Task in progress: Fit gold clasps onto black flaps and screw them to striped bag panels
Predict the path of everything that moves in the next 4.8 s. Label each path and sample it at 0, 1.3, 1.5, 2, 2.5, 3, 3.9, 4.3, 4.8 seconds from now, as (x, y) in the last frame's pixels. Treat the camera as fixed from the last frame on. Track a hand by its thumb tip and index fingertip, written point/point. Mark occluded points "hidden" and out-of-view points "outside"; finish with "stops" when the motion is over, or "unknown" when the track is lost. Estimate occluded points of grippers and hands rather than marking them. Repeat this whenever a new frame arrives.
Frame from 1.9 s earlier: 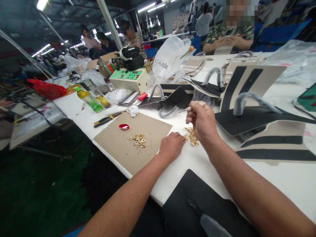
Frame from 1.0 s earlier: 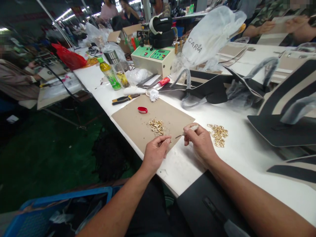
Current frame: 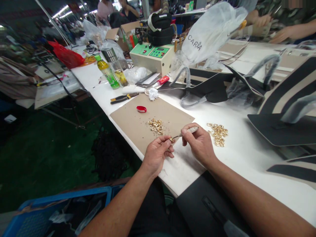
small screwdriver with pale handle: (186, 132) (204, 118) (216, 112) (220, 110) (210, 114) (189, 129) (187, 132) stops
gold clasp: (171, 140) (160, 133) hidden hidden hidden hidden hidden hidden hidden
left hand: (174, 141)/(171, 139) (163, 134)/(159, 132) (162, 128)/(157, 124) (210, 142)/(206, 140) (199, 138)/(198, 139) (176, 139)/(173, 137) (172, 138)/(167, 138) stops
right hand: (182, 130)/(184, 134) (204, 111)/(200, 118) (220, 103)/(213, 110) (223, 101)/(217, 108) (211, 107)/(207, 114) (188, 123)/(186, 129) (184, 128)/(185, 133) (181, 132)/(181, 135) (181, 134)/(179, 133)

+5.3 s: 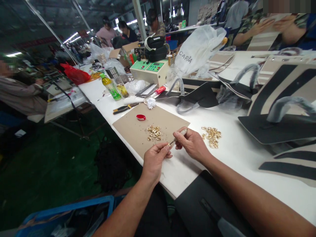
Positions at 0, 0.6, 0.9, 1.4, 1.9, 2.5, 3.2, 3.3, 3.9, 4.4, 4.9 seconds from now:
small screwdriver with pale handle: (178, 137) (190, 126) (209, 113) (209, 112) (199, 119) (144, 114) (142, 116) (143, 116) (145, 111) (176, 127) (181, 140)
gold clasp: (169, 145) (162, 142) hidden hidden hidden hidden hidden hidden hidden hidden hidden
gold clasp: hidden hidden hidden hidden hidden (163, 151) (163, 151) (162, 151) (163, 150) (165, 147) (168, 146)
left hand: (170, 146)/(167, 145) (162, 144)/(165, 143) (163, 137)/(164, 131) (204, 138)/(203, 137) (187, 145)/(188, 146) (163, 149)/(164, 151) (162, 154)/(164, 151) (162, 154)/(164, 152) (162, 153)/(164, 152) (166, 149)/(164, 148) (169, 149)/(167, 147)
right hand: (174, 134)/(176, 139) (190, 118)/(187, 124) (208, 108)/(207, 112) (208, 107)/(208, 112) (195, 116)/(197, 117) (139, 115)/(143, 115) (138, 116)/(142, 116) (138, 116)/(142, 116) (140, 110)/(146, 112) (172, 122)/(175, 126) (179, 136)/(180, 140)

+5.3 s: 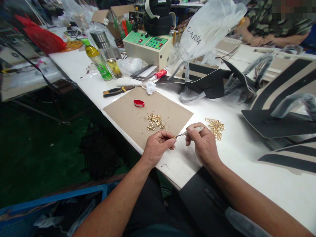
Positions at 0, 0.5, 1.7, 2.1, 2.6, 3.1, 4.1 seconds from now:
small screwdriver with pale handle: (191, 132) (189, 132) (244, 107) (230, 111) (200, 129) (200, 130) (194, 131)
gold clasp: hidden hidden hidden (204, 118) (181, 135) (181, 135) (179, 136)
left hand: (177, 141)/(172, 138) (176, 141)/(175, 142) (210, 117)/(208, 119) (203, 120)/(202, 122) (180, 138)/(181, 136) stops
right hand: (189, 127)/(188, 132) (187, 127)/(188, 132) (247, 101)/(241, 107) (231, 106)/(226, 111) (199, 124)/(198, 130) (198, 125)/(197, 131) (191, 130)/(190, 134)

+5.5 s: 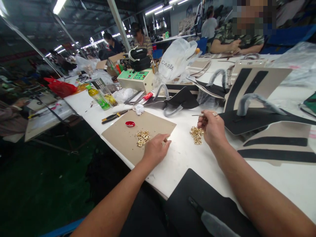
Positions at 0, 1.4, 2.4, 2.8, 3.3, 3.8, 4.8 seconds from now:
small screwdriver with pale handle: (204, 115) (167, 141) (167, 142) (168, 141) (177, 133) (183, 128) (202, 115)
left hand: (169, 141)/(170, 136) (159, 148)/(159, 147) (162, 150)/(161, 150) (163, 151)/(161, 151) (146, 142)/(142, 138) (177, 141)/(176, 137) (195, 139)/(196, 139)
right hand: (203, 111)/(203, 113) (163, 139)/(166, 143) (163, 140)/(165, 144) (165, 135)/(168, 141) (174, 128)/(175, 133) (183, 121)/(181, 126) (203, 109)/(202, 113)

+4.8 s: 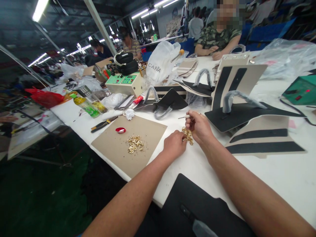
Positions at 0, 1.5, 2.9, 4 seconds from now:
small screwdriver with pale handle: (188, 117) (169, 134) (162, 142) (161, 145)
gold clasp: hidden (162, 148) (157, 148) (155, 150)
left hand: (185, 140)/(186, 140) (160, 150)/(161, 150) (156, 151)/(156, 149) (151, 155)/(153, 151)
right hand: (189, 111)/(189, 114) (166, 130)/(168, 134) (158, 141)/(160, 143) (157, 148)/(163, 147)

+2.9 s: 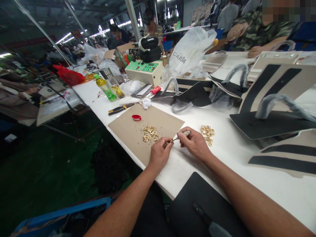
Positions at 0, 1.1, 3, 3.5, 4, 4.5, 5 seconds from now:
small screwdriver with pale handle: (182, 136) (185, 138) hidden hidden (96, 219) (93, 219) (94, 222)
gold clasp: (171, 140) (169, 142) hidden hidden (160, 141) stops
small square silver metal piece: hidden hidden hidden hidden (85, 206) (95, 208) (89, 219)
right hand: (179, 134)/(179, 136) (182, 140)/(185, 140) (112, 121)/(113, 123) (71, 143)/(75, 145) (86, 213)/(88, 210) (91, 212)/(101, 208) (82, 222)/(98, 222)

